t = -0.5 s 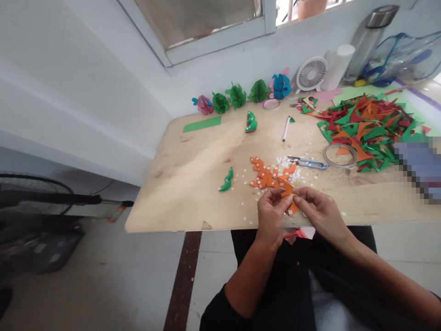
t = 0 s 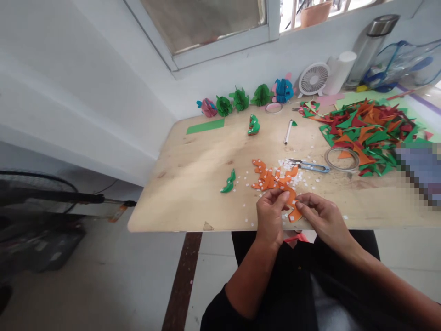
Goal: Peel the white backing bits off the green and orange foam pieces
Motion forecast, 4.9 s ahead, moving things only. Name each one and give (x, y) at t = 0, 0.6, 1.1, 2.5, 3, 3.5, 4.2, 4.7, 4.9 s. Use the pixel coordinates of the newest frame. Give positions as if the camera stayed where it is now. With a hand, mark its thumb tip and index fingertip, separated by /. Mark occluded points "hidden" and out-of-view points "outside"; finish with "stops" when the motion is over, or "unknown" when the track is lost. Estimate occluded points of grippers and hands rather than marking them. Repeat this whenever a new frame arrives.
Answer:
orange and green foam piece: (292, 205) (290, 207) (291, 205) (297, 215) stops
left hand: (291, 193)/(287, 193) (281, 188)/(281, 191) (292, 200)/(287, 197) (287, 197)/(290, 200) (285, 201)/(291, 199) (285, 200)/(286, 204) (282, 198)/(284, 199) stops

